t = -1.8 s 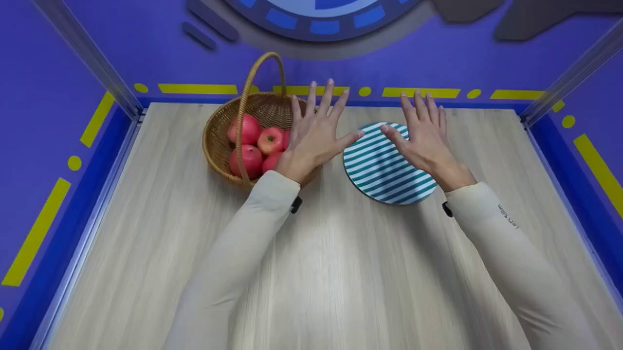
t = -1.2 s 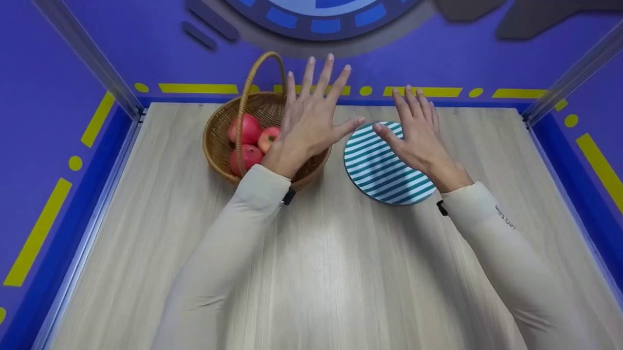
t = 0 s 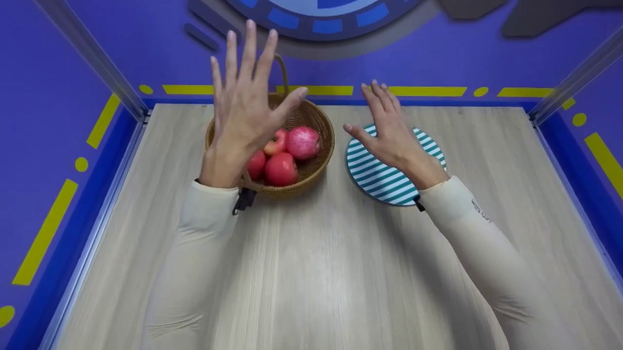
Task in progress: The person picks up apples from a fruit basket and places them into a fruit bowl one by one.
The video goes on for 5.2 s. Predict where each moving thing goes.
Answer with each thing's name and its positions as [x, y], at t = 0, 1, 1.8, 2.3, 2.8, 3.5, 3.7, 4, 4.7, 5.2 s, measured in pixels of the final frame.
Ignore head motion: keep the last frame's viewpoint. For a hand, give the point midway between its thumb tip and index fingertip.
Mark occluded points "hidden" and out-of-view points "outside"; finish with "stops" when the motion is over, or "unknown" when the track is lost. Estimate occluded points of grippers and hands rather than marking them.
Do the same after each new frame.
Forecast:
wicker basket with handle: [270, 142] [270, 142] [270, 142] [272, 145] [270, 145] [269, 145] [270, 144] [270, 145] [282, 146] [292, 145]
pinkish-red apple: [303, 142] [303, 142] [303, 142] [303, 142] [303, 142] [303, 142] [303, 142] [303, 141] [313, 143] [323, 144]
red apple with green stem: [280, 169] [280, 169] [280, 169] [280, 169] [280, 169] [280, 169] [280, 169] [283, 171] [293, 172] [302, 173]
small red-yellow apple: [274, 142] [274, 142] [274, 142] [274, 142] [274, 142] [274, 142] [274, 142] [274, 142] [284, 143] [294, 143]
left hand: [293, 67] [229, 77] [220, 118] [223, 139] [220, 151] [217, 155] [217, 154] [218, 156] [230, 157] [241, 157]
right hand: [357, 110] [337, 118] [331, 131] [327, 137] [327, 139] [329, 142] [329, 141] [330, 141] [343, 143] [352, 143]

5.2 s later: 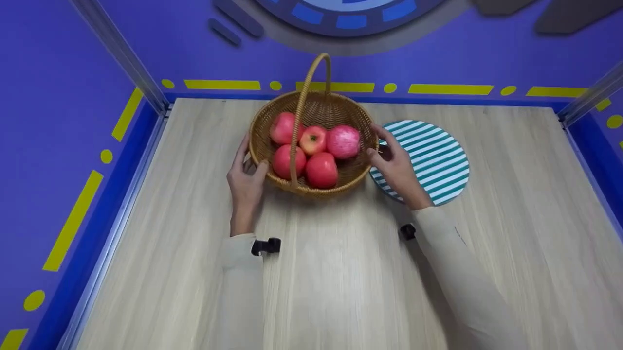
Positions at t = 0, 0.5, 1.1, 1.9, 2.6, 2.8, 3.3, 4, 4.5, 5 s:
pinkish-red apple: [343, 142] [349, 142] [349, 142] [349, 142] [347, 142] [345, 141] [346, 140] [353, 134] [356, 122] [377, 108]
right hand: [373, 141] [378, 141] [374, 141] [353, 138] [344, 147] [344, 146] [344, 143] [355, 136] [362, 128] [385, 114]

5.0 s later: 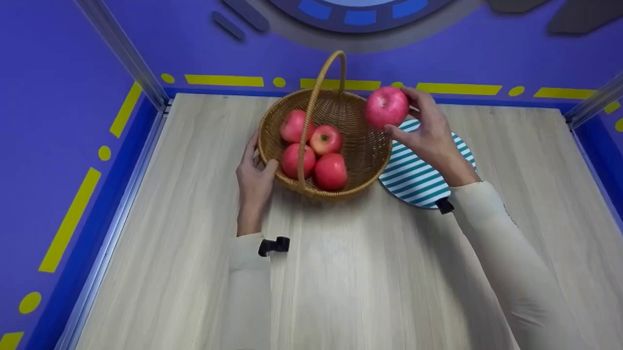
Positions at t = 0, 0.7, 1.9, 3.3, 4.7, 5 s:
pinkish-red apple: [386, 108] [417, 101] [429, 119] [425, 128] stops
right hand: [394, 114] [422, 108] [436, 124] [433, 134] [415, 118] [402, 122]

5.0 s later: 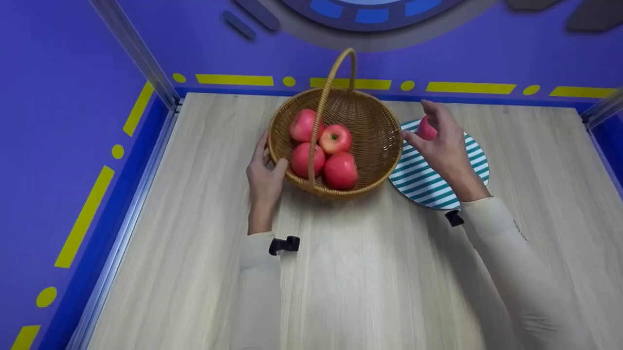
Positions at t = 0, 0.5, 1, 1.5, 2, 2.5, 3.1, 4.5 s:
red apple with green stem: [340, 170] [340, 170] [340, 170] [340, 170] [343, 174] [345, 173] [347, 171] [354, 154]
right hand: [414, 121] [388, 138] [359, 152] [348, 169] [349, 174] [351, 172] [353, 172] [355, 157]

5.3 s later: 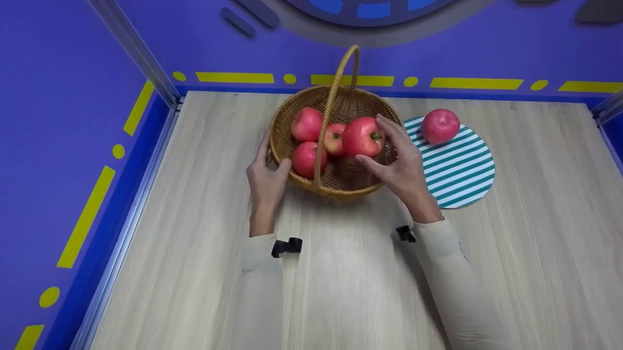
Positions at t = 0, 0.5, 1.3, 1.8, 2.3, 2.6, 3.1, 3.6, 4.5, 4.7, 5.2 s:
red apple with green stem: [363, 138] [387, 128] [431, 119] [433, 125] [426, 132] [421, 136] [417, 141] stops
right hand: [370, 141] [394, 133] [435, 121] [436, 126] [427, 133] [421, 138] [416, 143] [415, 145] [414, 148] [414, 148] [419, 143]

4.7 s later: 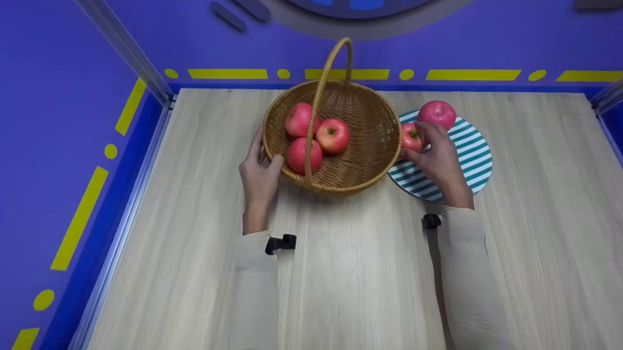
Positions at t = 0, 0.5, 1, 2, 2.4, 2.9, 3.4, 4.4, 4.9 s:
small red-yellow apple: [332, 135] [332, 135] [332, 135] [332, 135] [332, 135] [332, 135] [332, 135] [340, 147] [340, 149]
right hand: [410, 142] [415, 137] [419, 132] [386, 127] [364, 130] [343, 132] [340, 137] [342, 148] [345, 153]

